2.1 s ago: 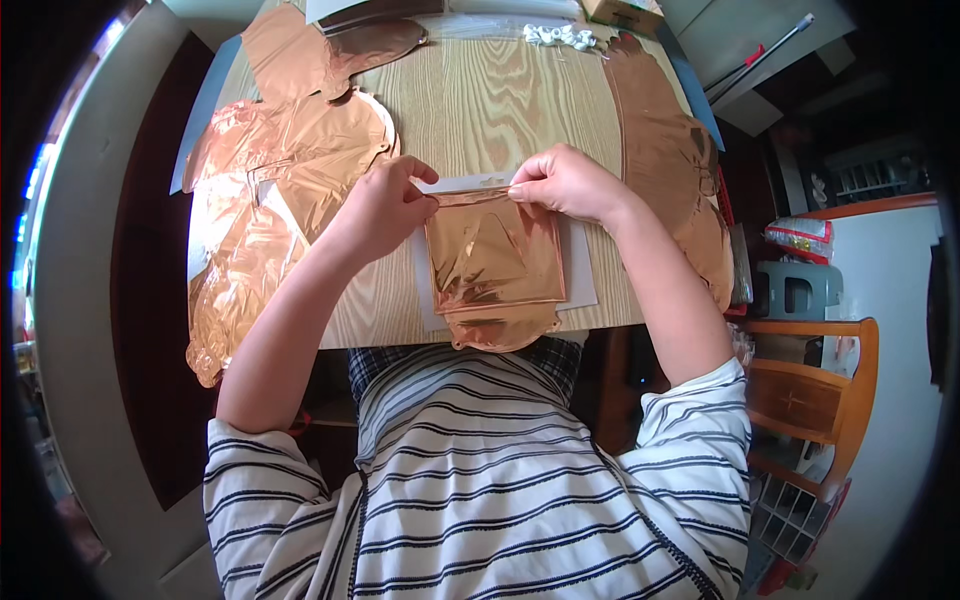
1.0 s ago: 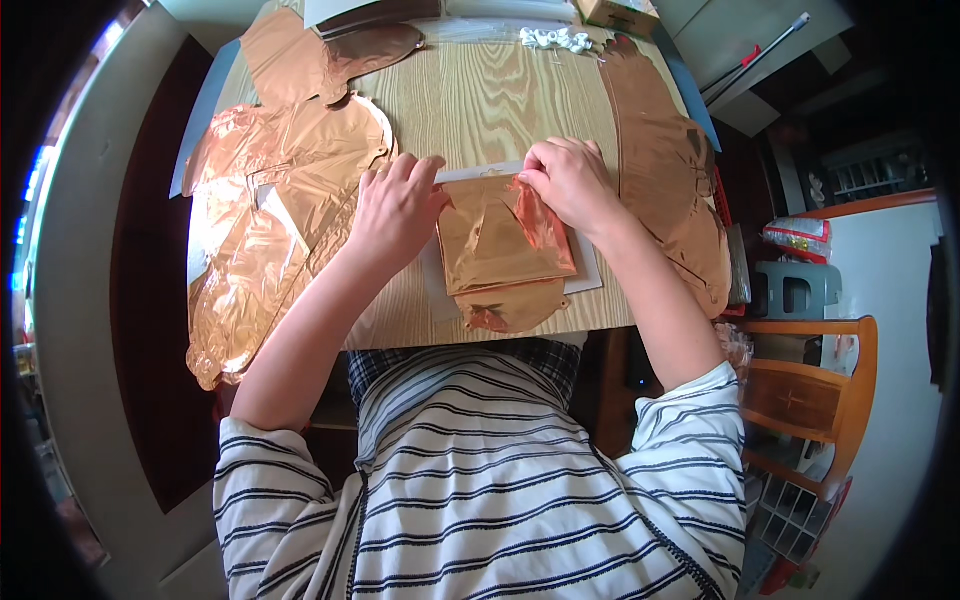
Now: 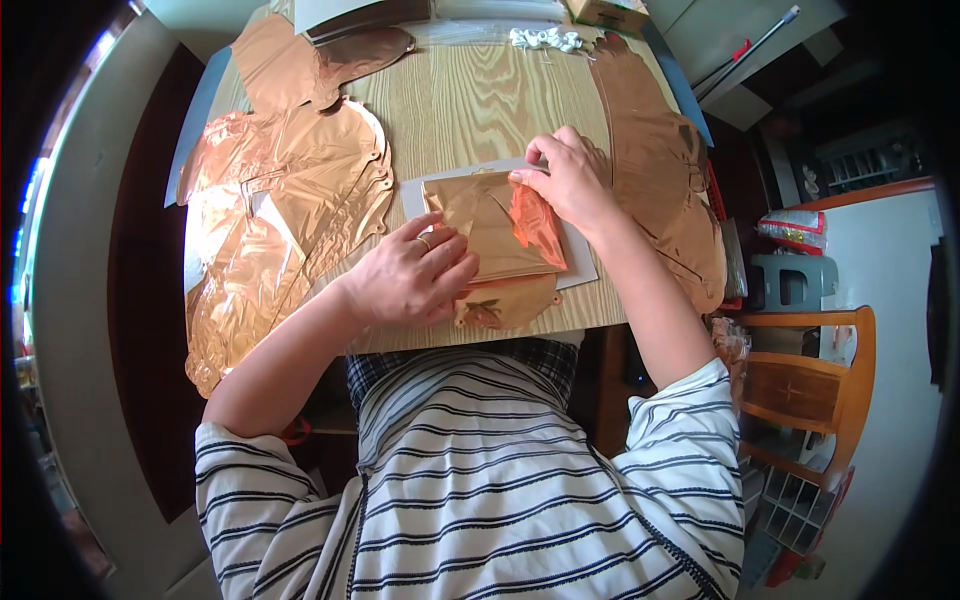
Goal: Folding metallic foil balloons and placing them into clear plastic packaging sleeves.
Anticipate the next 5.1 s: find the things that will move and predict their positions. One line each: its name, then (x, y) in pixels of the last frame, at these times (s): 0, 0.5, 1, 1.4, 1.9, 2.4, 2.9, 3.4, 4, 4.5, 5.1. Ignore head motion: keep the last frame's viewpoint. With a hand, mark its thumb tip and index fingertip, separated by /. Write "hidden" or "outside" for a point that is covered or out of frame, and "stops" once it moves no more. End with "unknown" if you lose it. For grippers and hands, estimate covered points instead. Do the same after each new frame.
folded rose-gold foil balloon: (498, 240) (503, 238) (507, 235) (505, 240) (501, 237) (503, 216) (504, 229) (504, 219) stops
left hand: (451, 285)/(474, 260) (462, 259)/(483, 230) (466, 253)/(481, 219) (461, 215)/(476, 201) (470, 212)/(475, 199) (471, 204)/(476, 195) (471, 203)/(475, 192) (470, 204)/(477, 192) (470, 230)/(497, 200) (476, 284)/(503, 233) (466, 222)/(483, 196)
right hand: (517, 175)/(538, 158) (518, 176)/(542, 159) (588, 262)/(599, 255) (533, 336)/(521, 279) (551, 298)/(536, 277) (536, 227)/(544, 210) (545, 292)/(533, 253) (549, 254)/(539, 242) (549, 227)/(585, 206) (563, 243)/(564, 216) (547, 296)/(543, 263)

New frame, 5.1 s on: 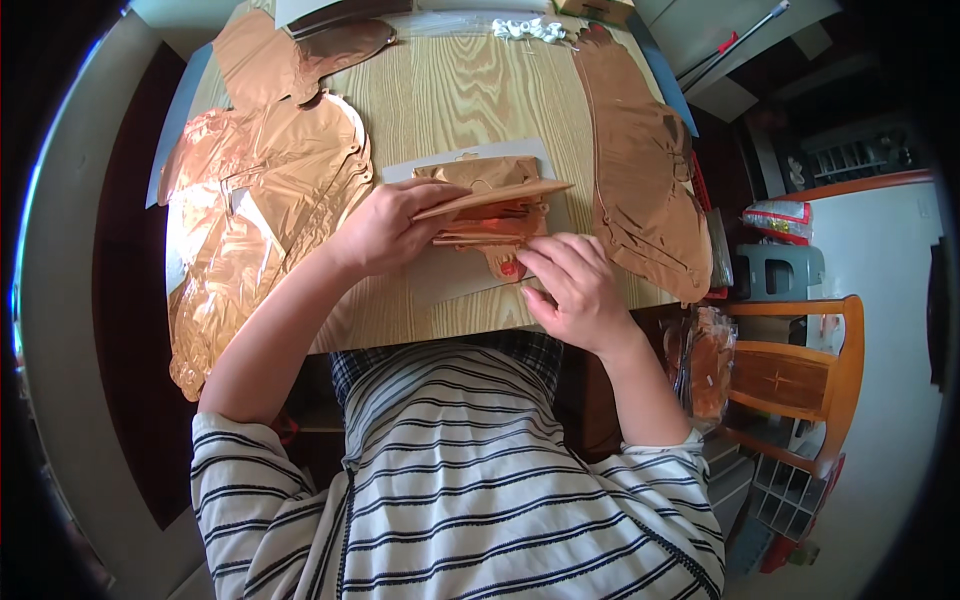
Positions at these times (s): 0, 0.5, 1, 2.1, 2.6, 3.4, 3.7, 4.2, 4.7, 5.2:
folded rose-gold foil balloon: (486, 210) (485, 196) (485, 220) (496, 266) (503, 290) (498, 272) (498, 272) (495, 263) (505, 264) (504, 280)
white cardboard backing card: (478, 219) (478, 219) (478, 219) (487, 266) (484, 270) stops
left hand: (447, 214)/(463, 187) (437, 167)/(448, 165) (442, 205)/(458, 181) (455, 253)/(479, 221) (467, 283)/(487, 243) (463, 281)/(485, 240) (458, 277)/(485, 239) (465, 260)/(482, 232) (460, 279)/(497, 242) (467, 362)/(510, 280)
right hand: (530, 288)/(526, 254) (533, 256)/(547, 214) (542, 283)/(523, 243) (536, 338)/(521, 289) (535, 319)/(524, 283) (523, 314)/(523, 301) (519, 305)/(523, 290) (521, 293)/(542, 282) (528, 277)/(539, 260) (566, 266)/(581, 247)

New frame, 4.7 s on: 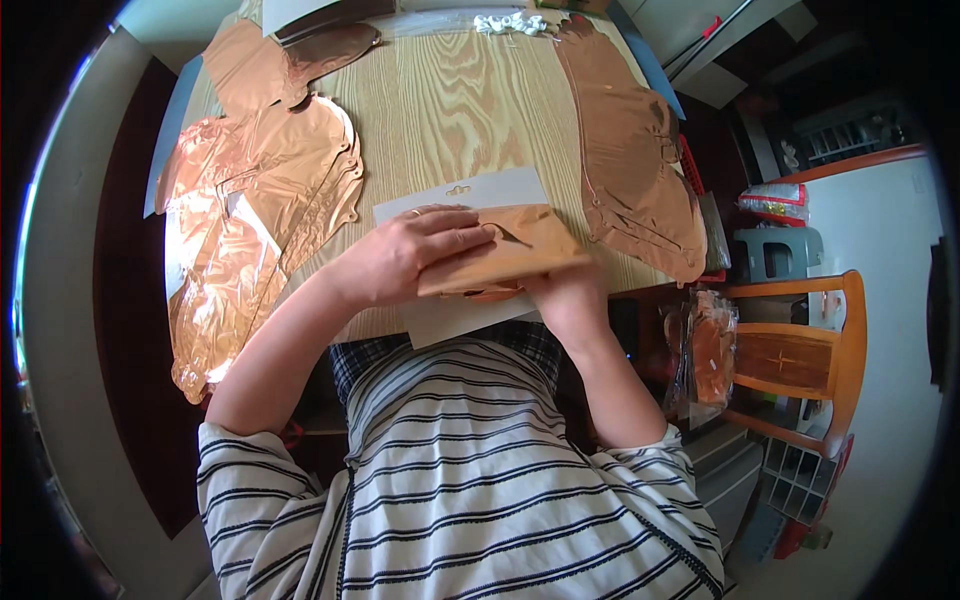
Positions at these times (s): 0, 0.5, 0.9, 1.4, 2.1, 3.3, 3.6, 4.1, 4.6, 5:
folded rose-gold foil balloon: (497, 250) (497, 267) (483, 266) (452, 246) (481, 222) (472, 229) (487, 229) (469, 230) (477, 247) (483, 261)
white cardboard backing card: (473, 253) (473, 253) (471, 252) (454, 240) (481, 220) (476, 229) (484, 228) (472, 233) (475, 252) (478, 260)
left hand: (452, 267)/(487, 228) (464, 349)/(502, 265) (472, 333)/(491, 248) (446, 300)/(439, 179) (489, 264)/(457, 189) (436, 228)/(429, 162) (472, 237)/(464, 171) unknown
right hand: (521, 262)/(531, 245) (558, 250)/(571, 230) (494, 262)/(502, 204) (469, 255)/(456, 191) (483, 234)/(506, 175) (487, 246)/(521, 183) (484, 245)/(519, 182) (480, 246)/(503, 178) (495, 259)/(515, 194) (575, 270)/(585, 237)

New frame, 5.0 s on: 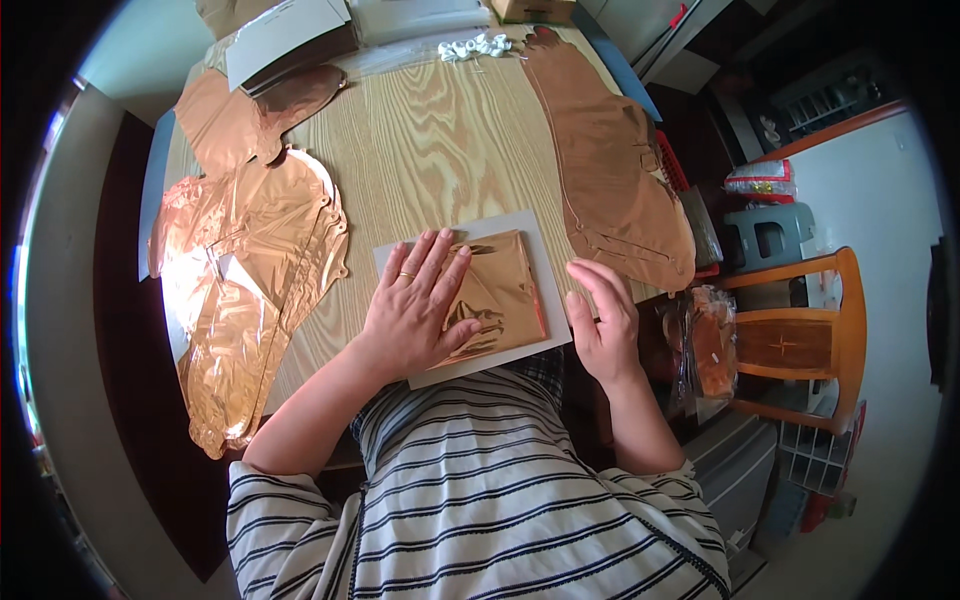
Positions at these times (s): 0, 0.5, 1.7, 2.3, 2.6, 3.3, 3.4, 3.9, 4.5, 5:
folded rose-gold foil balloon: (474, 300) (474, 299) (471, 288) (464, 281) (461, 276) (467, 282) (469, 285) (478, 291) (477, 291) (472, 285)
small white ribbon roll: hidden hidden hidden hidden hidden hidden hidden hidden (471, 109) (538, 371)
left hand: (477, 322)/(462, 248) (471, 322)/(459, 247) (408, 290)/(429, 265) (410, 258)/(410, 254) (415, 269)/(415, 257) (444, 303)/(443, 287) (449, 302)/(443, 287) (449, 317)/(446, 286) (450, 321)/(444, 289) (441, 300)/(437, 285)
right hand: (564, 300)/(571, 266) (500, 279)/(489, 244) (524, 231)/(505, 199) (523, 340)/(508, 319) (498, 295)/(501, 288) (493, 277)/(520, 242) (505, 275)/(529, 247) (484, 79)/(482, 76) (478, 112)/(477, 113) (552, 371)/(546, 369)

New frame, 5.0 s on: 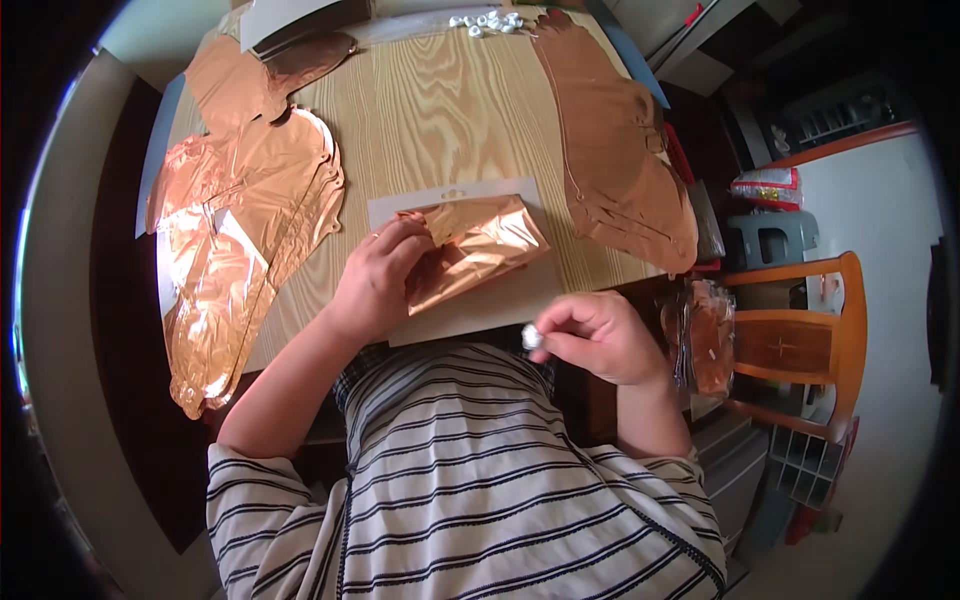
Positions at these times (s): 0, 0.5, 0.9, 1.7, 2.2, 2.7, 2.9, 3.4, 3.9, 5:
left hand: (434, 262)/(432, 245) (434, 266)/(433, 240) (436, 265)/(434, 241) (432, 266)/(434, 239) (434, 265)/(435, 241) (432, 264)/(437, 241) (432, 266)/(437, 242) (432, 265)/(439, 247) (429, 268)/(438, 246) (474, 301)/(446, 219)
right hand: (545, 338)/(539, 335) (508, 271)/(503, 263) (497, 272)/(488, 246) (451, 337)/(454, 330) (507, 256)/(502, 246) (540, 279)/(533, 252) (585, 261)/(577, 236) (497, 272)/(505, 238) (476, 249)/(485, 195) (470, 256)/(476, 195)

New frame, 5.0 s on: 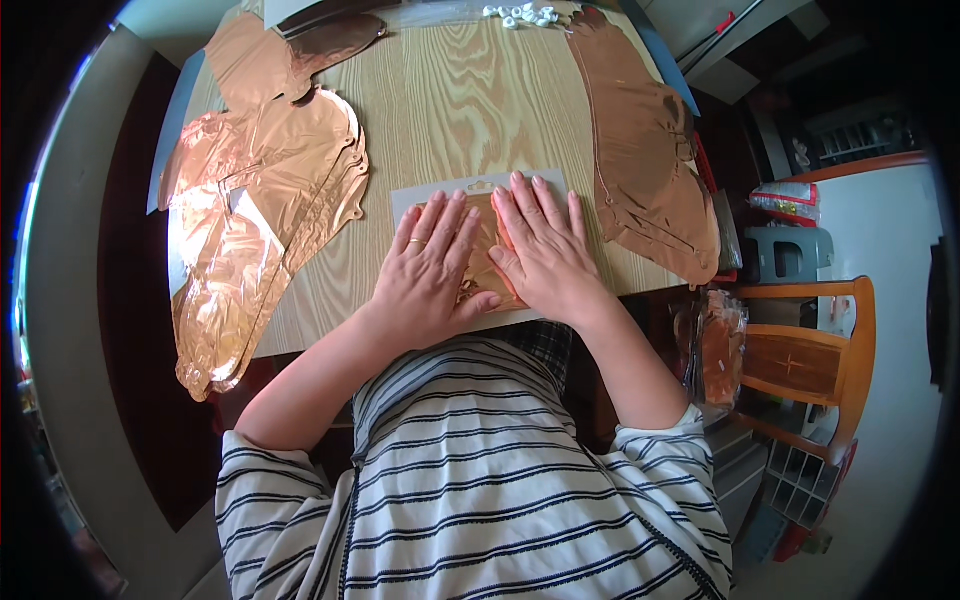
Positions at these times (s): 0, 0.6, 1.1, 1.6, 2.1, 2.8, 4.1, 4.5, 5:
folded rose-gold foil balloon: (483, 255) (477, 256) (478, 258) (491, 256) (516, 279) (515, 271) (538, 234) (540, 193) (556, 185)
white cardboard backing card: (485, 252) (483, 251) (482, 253) (487, 253) (511, 271) (512, 269) (534, 230) (535, 192) (547, 178)
left hand: (495, 298)/(471, 212) (486, 303)/(453, 211) (486, 315)/(452, 211) (488, 316)/(455, 214) (509, 344)/(481, 241) (506, 320)/(483, 228) (401, 162)/(388, 114) outside outside

